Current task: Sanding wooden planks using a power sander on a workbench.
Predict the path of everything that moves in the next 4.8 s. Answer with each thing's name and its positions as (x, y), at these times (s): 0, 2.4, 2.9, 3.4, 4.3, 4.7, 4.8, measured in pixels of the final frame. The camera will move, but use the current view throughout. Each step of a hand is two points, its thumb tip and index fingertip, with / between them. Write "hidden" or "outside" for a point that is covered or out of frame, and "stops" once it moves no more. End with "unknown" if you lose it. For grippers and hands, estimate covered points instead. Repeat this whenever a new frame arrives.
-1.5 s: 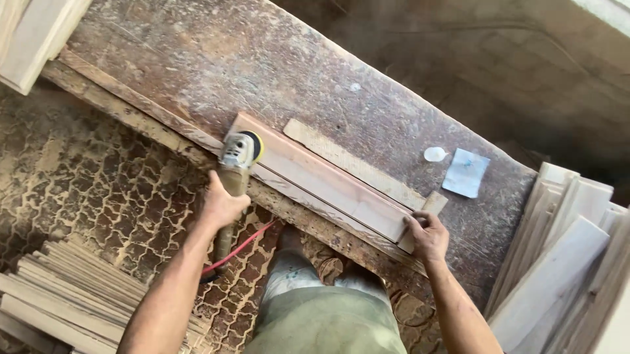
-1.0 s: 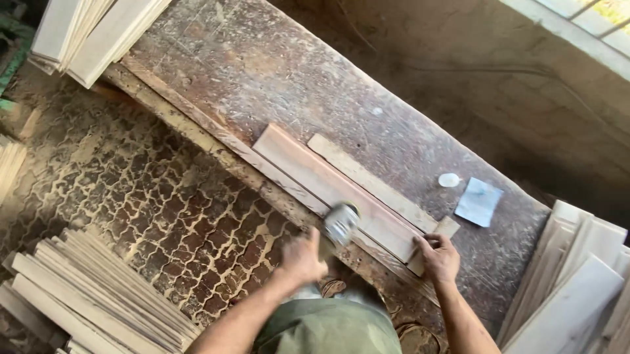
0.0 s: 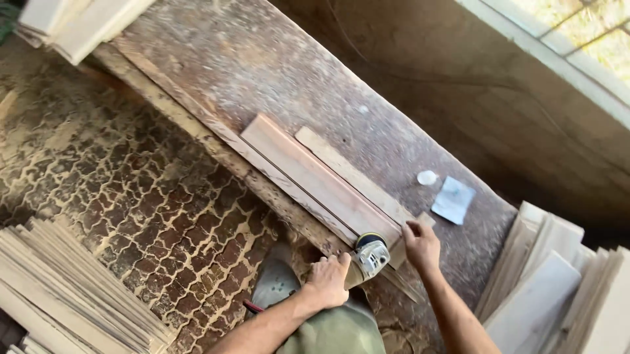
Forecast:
power sander with yellow disc: (356, 270) hidden hidden (184, 184) (280, 187) (322, 185) (331, 190)
short wooden plank: (532, 307) (532, 307) (532, 307) outside (397, 183) (408, 200) (396, 201)
right hand: (406, 229)/(409, 225) (211, 136)/(218, 129) (413, 284)/(434, 295) (533, 345)/outside (419, 253)/(429, 225) (429, 269)/(435, 247) (431, 277)/(440, 258)

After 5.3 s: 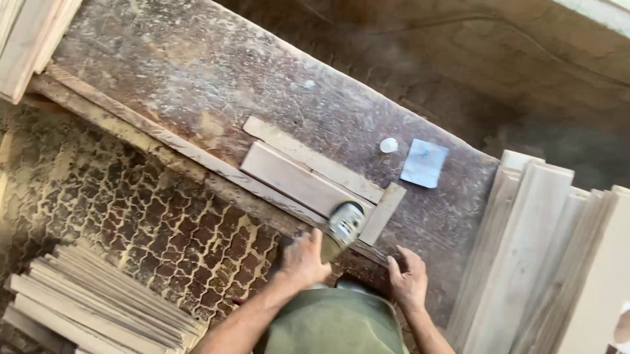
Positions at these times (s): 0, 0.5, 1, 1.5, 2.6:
power sander with yellow disc: (335, 239) (266, 200) (285, 215) (322, 241) (340, 264)
left hand: (322, 258)/(313, 233) (272, 225)/(253, 201) (287, 243)/(271, 217) (313, 266)/(302, 238) (325, 283)/(318, 258)
right hand: (389, 261)/(397, 247) (385, 226)/(392, 219) (378, 218)/(383, 213) (373, 212)/(376, 210) (368, 208)/(372, 210)

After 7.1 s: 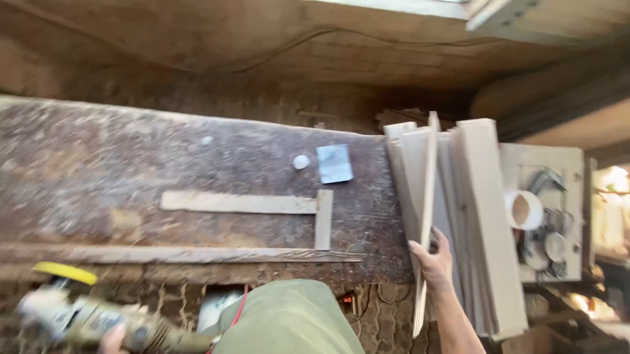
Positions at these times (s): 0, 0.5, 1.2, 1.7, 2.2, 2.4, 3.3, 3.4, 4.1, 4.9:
power sander with yellow disc: (93, 320) (107, 343) (94, 322) (120, 298) (111, 261) (164, 261) (199, 262) (146, 262) (297, 270) (181, 269)
long pale wooden plank: (426, 224) (277, 247) (243, 239) (231, 227) (219, 235) stops
left hand: (126, 328)/(135, 307) (125, 353)/(102, 328) (129, 330)/(98, 323) (140, 309)/(121, 295) (138, 275)/(111, 272) (184, 282)/(159, 271) (206, 283)/(180, 264) (161, 286)/(138, 270) (293, 292)/(275, 266) (197, 292)/(170, 279)
right hand: (407, 248)/(434, 230) (301, 268)/(286, 237) (284, 246)/(274, 230) (270, 245)/(253, 228) (319, 276)/(320, 248) (316, 277)/(318, 250) (328, 246)/(336, 239) (324, 242)/(335, 239) (337, 231)/(339, 228) (323, 227)/(337, 232)

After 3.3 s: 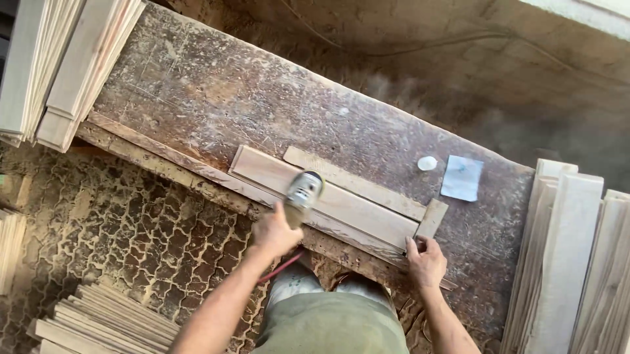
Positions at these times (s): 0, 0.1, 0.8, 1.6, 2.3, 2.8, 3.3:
power sander with yellow disc: (295, 208) (256, 193) (374, 250) (279, 209) (253, 206) (288, 225) (353, 250)
left hand: (297, 229)/(280, 204) (263, 217)/(247, 197) (365, 269)/(353, 239) (288, 234)/(266, 214) (260, 229)/(242, 209) (292, 249)/(274, 230) (343, 271)/(332, 246)
right hand: (408, 240)/(417, 237) (404, 235)/(415, 237) (423, 229)/(424, 228) (409, 220)/(420, 231) (419, 217)/(430, 230) (405, 218)/(415, 229) (402, 211)/(408, 209)

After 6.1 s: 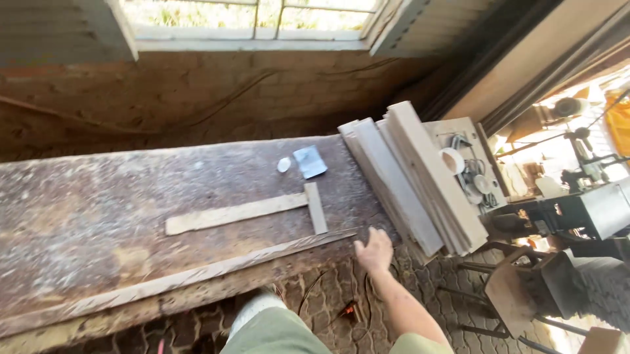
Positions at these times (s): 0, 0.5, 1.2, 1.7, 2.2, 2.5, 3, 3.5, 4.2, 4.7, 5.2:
power sander with yellow disc: hidden hidden (189, 338) (212, 334) (185, 315) (160, 296) (226, 255) (301, 230) (216, 257) (163, 280) (309, 230)
long pale wooden plank: (399, 187) (401, 159) (365, 135) (264, 202) (244, 213) (254, 215) (234, 221) stops
right hand: (355, 243)/(368, 229) (369, 208)/(389, 193) (365, 213)/(370, 182) (278, 239)/(258, 219) (258, 236)/(243, 226) (304, 236)/(292, 225) (318, 237)/(315, 225) (337, 215)/(335, 211) (316, 213)/(321, 212) (315, 213)/(321, 212) (318, 202)/(320, 203)

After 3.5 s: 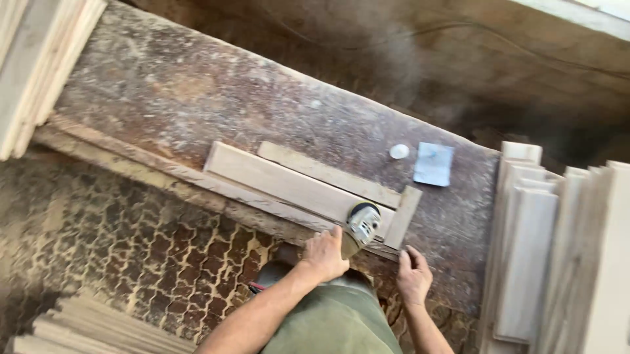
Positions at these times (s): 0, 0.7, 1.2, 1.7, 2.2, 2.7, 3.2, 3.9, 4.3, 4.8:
power sander with yellow disc: (350, 241) (262, 208) (219, 195) (361, 245) (210, 203) (343, 244) (249, 214) (329, 254) (314, 240) (216, 190)
left hand: (340, 257)/(330, 232) (263, 230)/(250, 211) (233, 216)/(211, 197) (349, 262)/(341, 236) (230, 223)/(200, 207) (333, 266)/(322, 237) (256, 235)/(239, 219) (323, 278)/(309, 252) (302, 263)/(292, 239) (226, 209)/(205, 195)
right hand: (403, 255)/(407, 248) (390, 231)/(398, 234) (390, 230)/(398, 233) (403, 223)/(405, 224) (388, 218)/(398, 214) (391, 213)/(398, 213) (397, 212)/(404, 212) (389, 212)/(395, 213) (400, 220)/(403, 222) (394, 231)/(394, 234)

